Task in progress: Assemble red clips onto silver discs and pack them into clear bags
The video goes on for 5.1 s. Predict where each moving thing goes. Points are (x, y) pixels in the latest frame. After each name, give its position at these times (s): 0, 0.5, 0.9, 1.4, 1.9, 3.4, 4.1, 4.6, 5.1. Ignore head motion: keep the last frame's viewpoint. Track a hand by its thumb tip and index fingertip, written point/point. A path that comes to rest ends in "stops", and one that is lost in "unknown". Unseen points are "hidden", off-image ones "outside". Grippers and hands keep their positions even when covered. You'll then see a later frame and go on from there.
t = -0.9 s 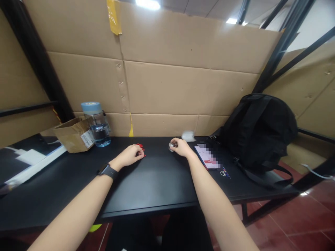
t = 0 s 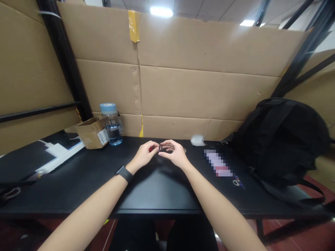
silver disc: (161, 148) (160, 148) (160, 148) (162, 146) (161, 147) (167, 159) stops
silver disc: hidden hidden hidden hidden hidden (180, 149) (180, 150) (165, 144) (163, 142)
small red clip: (158, 148) (157, 147) (158, 147) (160, 146) (159, 146) (169, 158) stops
left hand: (159, 148)/(160, 149) (159, 147)/(160, 149) (158, 149)/(159, 151) (159, 148)/(160, 149) (159, 149)/(160, 149) (146, 153)/(147, 150) (146, 148)/(145, 150) (155, 145)/(156, 145) (159, 146)/(158, 143)
right hand: (159, 154)/(162, 144) (159, 153)/(161, 146) (159, 153)/(162, 148) (160, 152)/(163, 148) (160, 151)/(162, 149) (176, 152)/(176, 148) (180, 150)/(180, 147) (164, 149)/(166, 141) (164, 149)/(166, 139)

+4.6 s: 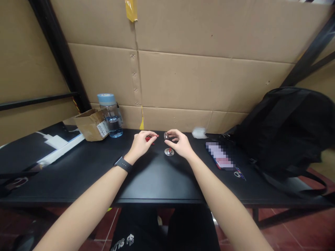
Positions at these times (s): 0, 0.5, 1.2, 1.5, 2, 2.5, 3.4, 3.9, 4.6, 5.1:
left hand: (156, 137)/(157, 137) (161, 138)/(159, 135) stops

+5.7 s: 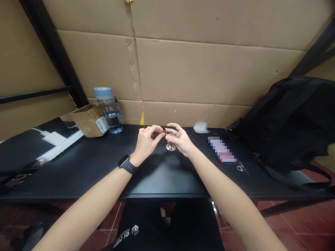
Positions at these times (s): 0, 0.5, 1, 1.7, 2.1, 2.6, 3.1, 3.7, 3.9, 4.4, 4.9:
silver disc: (165, 132) (165, 132) (163, 134) (162, 140) (163, 138) (163, 139) (166, 135) (163, 140) (164, 140) (166, 157) (167, 155)
small red clip: (163, 132) (164, 133) (161, 134) (162, 139) (162, 138) (163, 138) (164, 139) (166, 140) (167, 139) (168, 155) (169, 154)
left hand: (164, 133)/(164, 133) (164, 135)/(165, 135) (161, 135)/(157, 129) (164, 142)/(157, 133) (164, 138)/(158, 132) (166, 139)/(159, 133) (168, 141)/(166, 130) (168, 144)/(167, 139) (167, 145)/(169, 140) (171, 157)/(171, 156) (152, 137)/(154, 135)
right hand: (167, 138)/(169, 126) (167, 138)/(169, 126) (163, 142)/(166, 130) (164, 149)/(164, 136) (166, 141)/(165, 137) (165, 138)/(165, 140) (169, 134)/(168, 137) (173, 133)/(171, 136) (172, 134)/(171, 137) (183, 133)/(181, 130) (186, 137)/(185, 132)

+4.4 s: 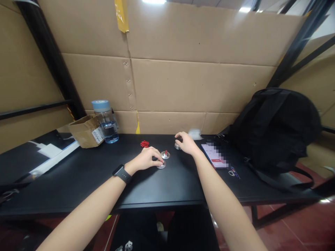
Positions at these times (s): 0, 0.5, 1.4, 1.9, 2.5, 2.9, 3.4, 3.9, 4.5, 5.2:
silver disc: (165, 155) (165, 155) (165, 155) (167, 153) (164, 152) (161, 146) (163, 144) (179, 141) (170, 149) (168, 153)
silver disc: (161, 165) (161, 163) (161, 163) (161, 161) (158, 153) (158, 146) (158, 145) (177, 145) (168, 152) (167, 154)
small red clip: (166, 152) (166, 152) (166, 152) (167, 151) (165, 149) (164, 147) (164, 143) (180, 138) hidden hidden
small red clip: (162, 162) (163, 162) (163, 162) (162, 160) (158, 150) (158, 145) (160, 145) hidden hidden hidden
small clear plastic bag: hidden hidden (167, 133) (166, 137) (166, 137) (166, 137) (166, 137) (166, 137) (162, 143) (162, 145)
left hand: (164, 164)/(165, 164) (146, 145)/(149, 144) (156, 151)/(157, 152) (166, 165)/(167, 163) (157, 149)/(156, 153) (157, 144)/(157, 145) (157, 143)/(157, 145) (165, 151)/(166, 145) (160, 160)/(163, 155) (162, 162)/(166, 156)
right hand: (177, 141)/(175, 138) (180, 144)/(179, 140) (170, 144)/(167, 138) (168, 156)/(163, 154) (166, 151)/(165, 153) (159, 143)/(161, 144) (158, 153)/(157, 139) (176, 144)/(179, 137) (167, 156)/(172, 148) (171, 157)/(170, 153)

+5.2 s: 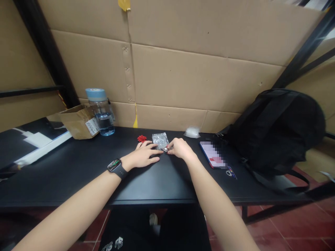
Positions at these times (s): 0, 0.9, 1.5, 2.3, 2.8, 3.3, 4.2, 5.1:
silver disc: (166, 149) (162, 147) (159, 145) (159, 147) (160, 148) hidden hidden hidden
silver disc: (165, 150) (160, 148) (157, 147) (158, 148) (159, 149) hidden hidden hidden
small clear plastic bag: (160, 141) (160, 142) (159, 146) (160, 147) (160, 148) (160, 147) (160, 146) (140, 124)
left hand: (159, 158)/(164, 153) (159, 159)/(162, 154) (149, 145)/(155, 143) (152, 150)/(157, 147) (155, 150)/(155, 150) (154, 146)/(154, 144) (154, 148)/(157, 141) (134, 125)/(132, 121)
right hand: (168, 154)/(167, 150) (162, 143)/(166, 142) (169, 147)/(165, 144) (165, 148)/(165, 148) (166, 153)/(165, 150) (165, 149)/(163, 141) (165, 145)/(160, 140) (164, 137)/(166, 128)

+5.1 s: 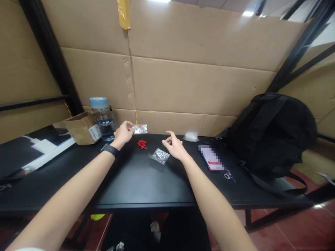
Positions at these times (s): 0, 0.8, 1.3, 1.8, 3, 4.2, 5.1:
silver disc: hidden (176, 146) (175, 146) (175, 146) (156, 141) (157, 167) (157, 167)
small red clip: hidden hidden hidden (152, 142) (155, 139) (158, 166) (158, 166)
small clear plastic bag: (140, 129) (136, 134) stops
small clear plastic bag: (160, 156) (154, 159) (160, 148) stops
left hand: (135, 131)/(133, 126) (147, 146)/(149, 145) (146, 146)/(145, 148) (151, 142)/(152, 141) (155, 140)/(155, 140) (144, 149)/(145, 149) (147, 149)/(146, 152)
right hand: (163, 141)/(165, 133) (157, 164)/(158, 157) (168, 147)/(166, 143) (175, 148)/(174, 145) (157, 141)/(158, 140) (172, 146)/(171, 142) (175, 149)/(174, 144)

